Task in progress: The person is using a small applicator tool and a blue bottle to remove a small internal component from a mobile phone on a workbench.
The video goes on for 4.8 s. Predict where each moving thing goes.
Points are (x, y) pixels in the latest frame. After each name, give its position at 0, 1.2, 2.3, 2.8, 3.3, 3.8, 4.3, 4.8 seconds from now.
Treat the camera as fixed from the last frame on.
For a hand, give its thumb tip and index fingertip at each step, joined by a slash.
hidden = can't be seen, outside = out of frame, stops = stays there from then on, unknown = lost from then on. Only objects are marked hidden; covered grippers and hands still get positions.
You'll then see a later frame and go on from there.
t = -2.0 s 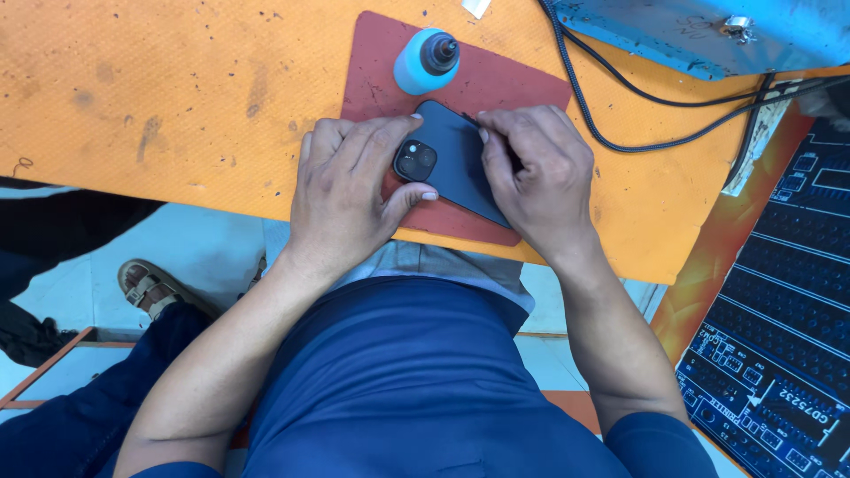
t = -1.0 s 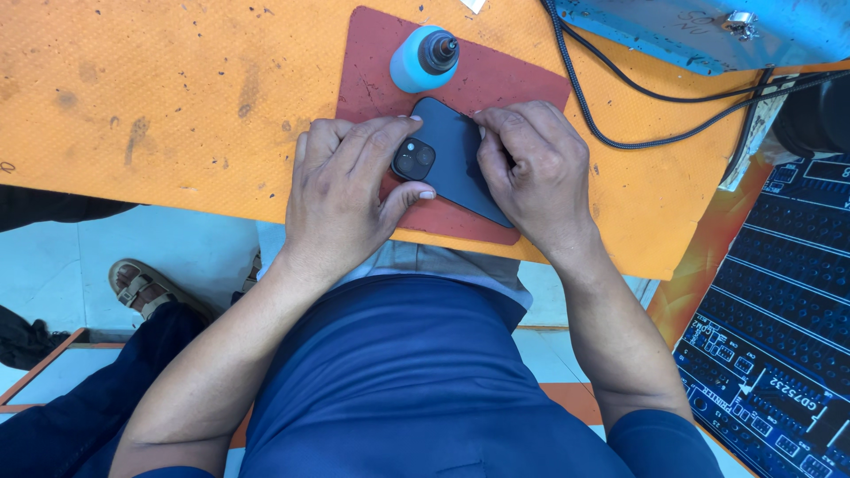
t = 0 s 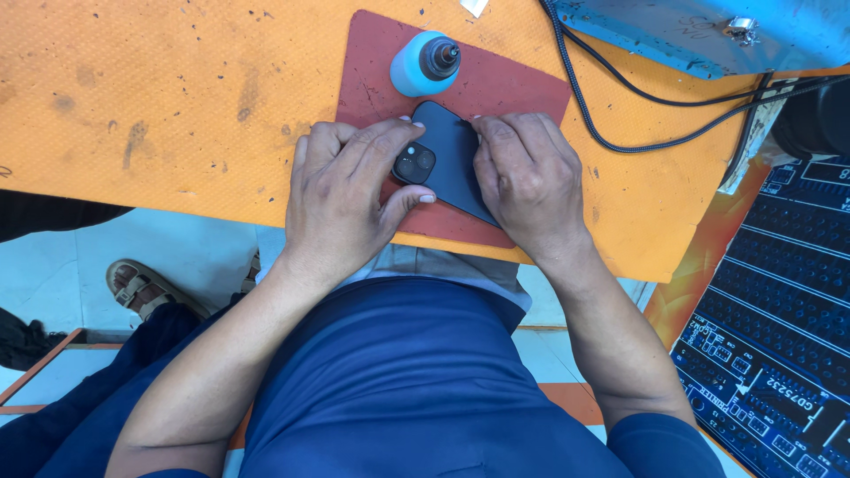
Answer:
blue squeeze bottle with needle tip: (425, 64) (425, 64) (425, 64) (425, 64) (425, 64) (379, 65) (369, 127) (372, 125)
small thin metal razor blade: (466, 122) hidden hidden hidden (444, 109) (440, 101) stops
left hand: (432, 205)/(417, 127) (430, 206)/(414, 136) (431, 202)/(408, 160) (435, 200)/(400, 170) (433, 201)/(405, 158) (406, 110)/(373, 36) (369, 157)/(366, 104) (365, 156)/(364, 104)
right hand: (484, 143)/(481, 122) (477, 139)/(468, 115) (474, 123)/(475, 114) (467, 119)/(466, 109) (454, 114)/(453, 102) (456, 108)/(457, 101) stops

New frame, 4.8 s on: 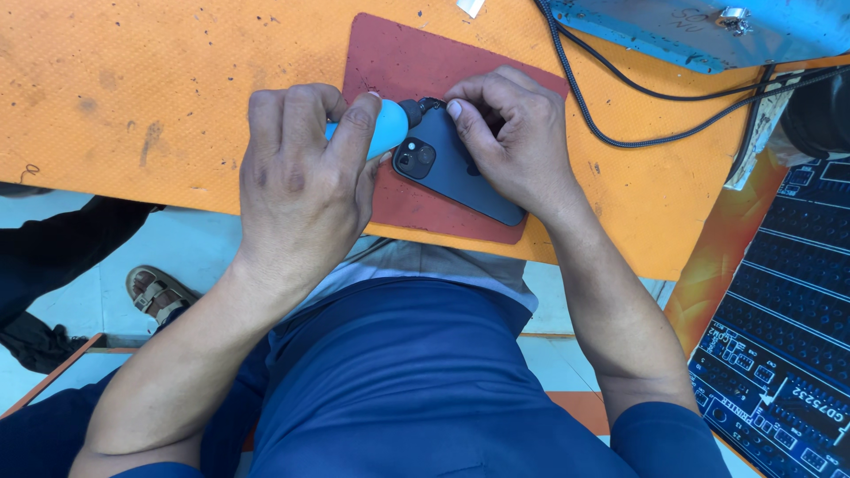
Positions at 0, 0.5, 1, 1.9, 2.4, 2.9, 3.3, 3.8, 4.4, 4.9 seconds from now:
blue squeeze bottle with needle tip: (377, 125) (334, 87) (293, 99) stops
left hand: (369, 153)/(368, 102) (364, 116)/(311, 60) (346, 110)/(285, 69) (443, 201)/(407, 123) (442, 203)/(408, 128) (442, 202)/(411, 127) (442, 202)/(412, 129) (443, 203)/(413, 129) (441, 204)/(413, 132) (446, 204)/(419, 127)

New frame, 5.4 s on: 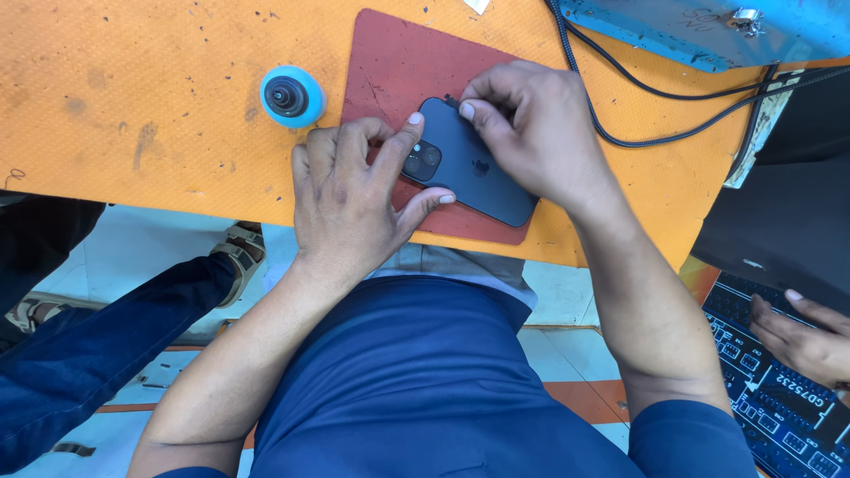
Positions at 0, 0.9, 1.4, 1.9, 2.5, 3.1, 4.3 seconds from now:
blue squeeze bottle with needle tip: (291, 97) (291, 97) (291, 97) (297, 92) (403, 119) (384, 134) (422, 161)
small thin metal razor blade: (453, 102) (454, 103) (462, 109) (458, 104) (452, 107) (455, 105) (473, 118)
left hand: (448, 202)/(414, 124) (447, 199)/(414, 124) (445, 203)/(413, 128) (351, 123)/(260, 54) (366, 130)/(401, 94) (408, 161)/(396, 101) (463, 194)/(437, 118)
right hand: (469, 104)/(474, 95) (466, 112)/(471, 103) (475, 109)/(484, 103) (469, 108)/(481, 106) (466, 109)/(476, 106) (473, 106)/(476, 95) (491, 120)/(496, 110)

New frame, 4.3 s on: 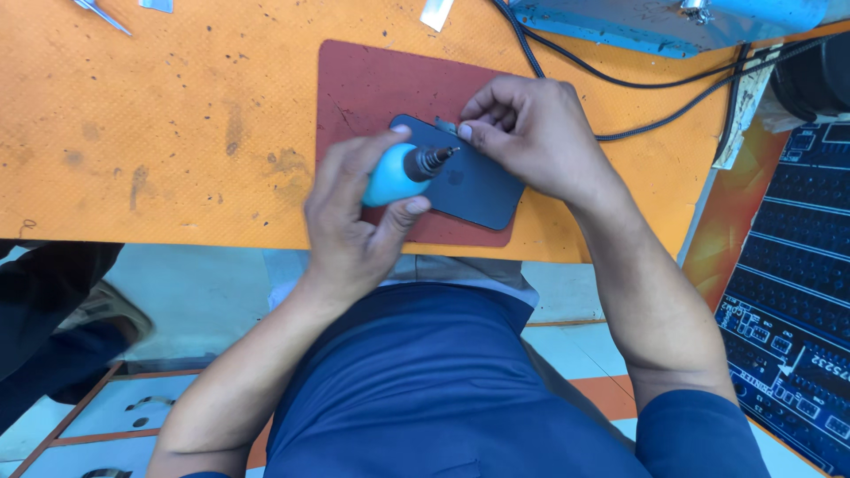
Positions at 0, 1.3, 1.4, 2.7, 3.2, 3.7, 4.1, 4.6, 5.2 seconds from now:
blue squeeze bottle with needle tip: (398, 173) (392, 169) (393, 164) (382, 157) (371, 151) (390, 161) (396, 165) (408, 155) (414, 157)
small thin metal razor blade: (449, 126) hidden hidden (447, 134) (456, 133) (450, 134) (453, 136) (457, 140) (461, 139)
left hand: (436, 199)/(401, 131) (431, 184)/(390, 128) (430, 183)/(387, 127) (423, 177)/(382, 122) (411, 174)/(374, 122) (428, 188)/(390, 128) (423, 190)/(399, 130) (399, 174)/(419, 133) (405, 174)/(423, 135)
right hand: (466, 125)/(470, 115) (455, 151)/(452, 136) (461, 149)/(458, 134) (465, 145)/(460, 132) (474, 138)/(467, 128) (468, 142)/(466, 130) (482, 160)/(473, 144) (476, 145)/(474, 135) (476, 144)/(471, 139)

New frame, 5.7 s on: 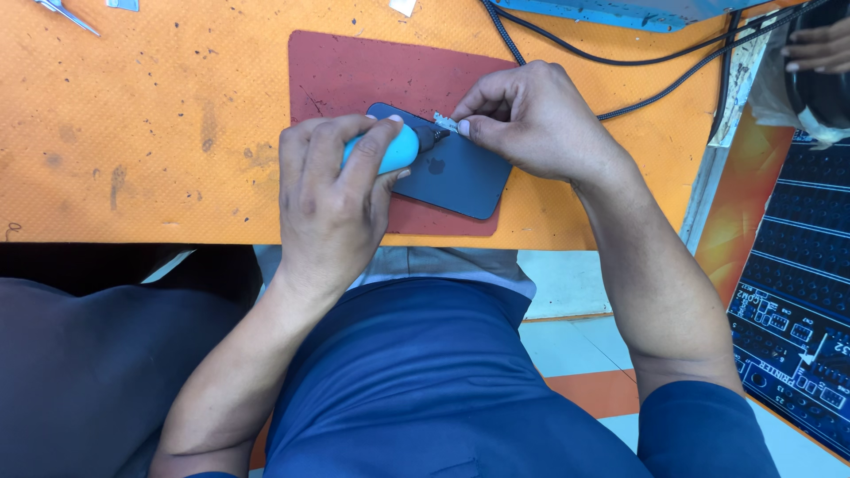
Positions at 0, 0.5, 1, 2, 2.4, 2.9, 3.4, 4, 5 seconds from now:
small thin metal razor blade: (448, 123) hidden hidden (460, 132) stops
left hand: (396, 166)/(397, 120) (424, 170)/(379, 115) (428, 170)/(384, 116) (397, 159)/(415, 120) (401, 161)/(419, 125) (415, 167)/(373, 118) (410, 175)/(369, 123) (412, 176)/(370, 126) (417, 173)/(374, 117)
right hand: (464, 126)/(460, 121) (460, 141)/(457, 131) (479, 153)/(463, 139) (474, 135)/(474, 133) (473, 136)/(474, 129) (470, 144)/(466, 132) (485, 148)/(476, 138) (479, 140)/(492, 131) (477, 152)/(470, 139)

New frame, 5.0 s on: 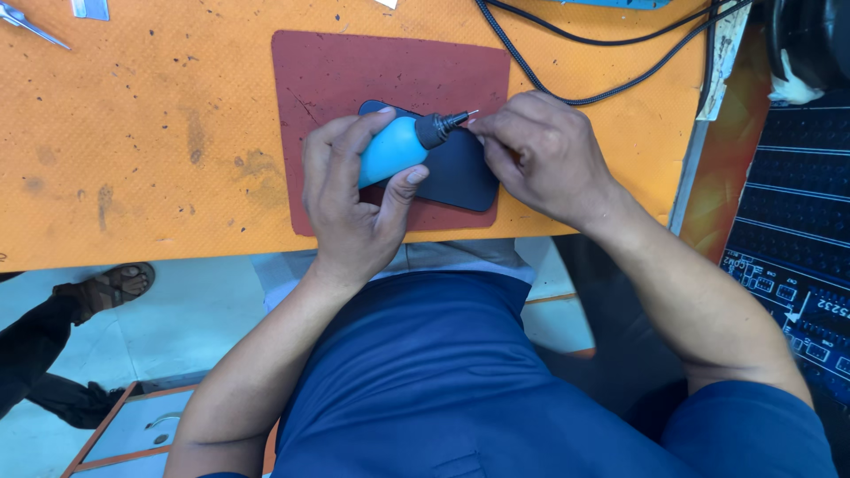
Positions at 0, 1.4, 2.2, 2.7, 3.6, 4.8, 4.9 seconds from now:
blue squeeze bottle with needle tip: (396, 147) (434, 146) (426, 129) (416, 135) (432, 136) (358, 115) (286, 84)
small thin metal razor blade: (466, 127) (473, 133) (483, 111) (481, 118) (476, 131) (490, 143) (486, 140)
left hand: (428, 167)/(382, 113) (426, 159)/(446, 120) (445, 152)/(419, 98) (434, 151)/(411, 100) (419, 156)/(449, 116) (398, 139)/(344, 72) (335, 120)/(273, 58)
right hand: (484, 142)/(477, 129) (486, 137)/(508, 126) (495, 127)/(492, 115) (498, 139)/(492, 128) (491, 132)/(503, 127) (502, 147)/(499, 138) (499, 150)/(497, 139)

